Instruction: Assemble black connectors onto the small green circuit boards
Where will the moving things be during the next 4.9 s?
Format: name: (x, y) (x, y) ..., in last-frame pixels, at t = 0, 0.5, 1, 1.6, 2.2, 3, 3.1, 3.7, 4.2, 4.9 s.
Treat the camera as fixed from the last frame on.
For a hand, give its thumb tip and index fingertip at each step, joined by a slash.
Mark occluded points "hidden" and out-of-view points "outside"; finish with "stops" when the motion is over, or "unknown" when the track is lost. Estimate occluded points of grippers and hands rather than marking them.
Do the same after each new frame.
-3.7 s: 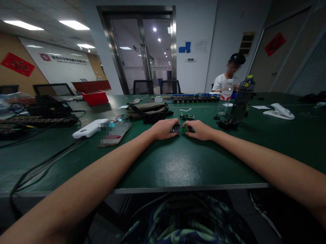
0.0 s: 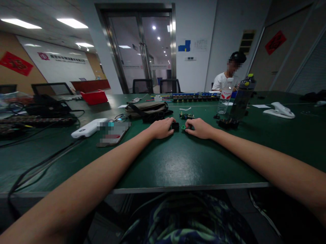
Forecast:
small green circuit board: (184, 128) (184, 130) (182, 130) (177, 128) (177, 129) (176, 127) (176, 127) (177, 127) (179, 126) (176, 128)
black connector block: (175, 127) (177, 126) (178, 126) (186, 128) (189, 126) (201, 113) (196, 118) (188, 127) (186, 126) (182, 128)
left hand: (173, 131)/(175, 123) (174, 130)/(175, 125) (175, 133)/(180, 125) (178, 134)/(181, 127) (176, 133)/(180, 124) (177, 132)/(179, 126) stops
right hand: (185, 131)/(186, 130) (184, 133)/(184, 132) (184, 135)/(184, 133) (185, 132)/(178, 130) (187, 130)/(189, 128) (196, 114)/(196, 112) (193, 119)/(192, 117) (190, 131)/(183, 126) (187, 132)/(180, 126) (191, 122)/(190, 121)

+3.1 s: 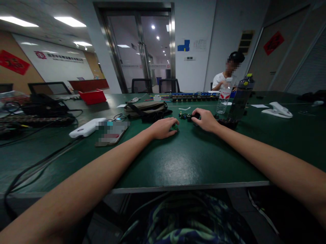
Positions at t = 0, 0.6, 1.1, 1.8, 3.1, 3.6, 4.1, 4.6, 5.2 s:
black connector block: (196, 117) (188, 126) (185, 126) (181, 128) (181, 128) (182, 128) (183, 125) stops
right hand: (192, 118)/(192, 117) (189, 131)/(182, 125) (186, 132)/(180, 126) (191, 122)/(189, 121) (189, 127)/(184, 125) (188, 130)/(178, 130) (186, 130)/(175, 122) (183, 131)/(175, 120) (184, 131)/(179, 124)

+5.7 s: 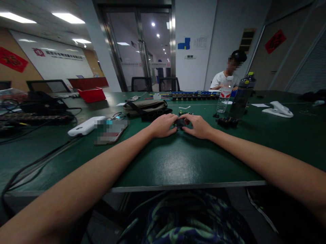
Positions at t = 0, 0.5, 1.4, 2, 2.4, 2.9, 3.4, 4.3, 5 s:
right hand: (183, 128)/(179, 121) (184, 128)/(179, 121) (182, 132)/(175, 124) (182, 128)/(179, 128) (183, 126)/(180, 128) (184, 126)/(182, 127) (181, 130)/(176, 123) (182, 129)/(179, 121) (182, 129)/(180, 121)

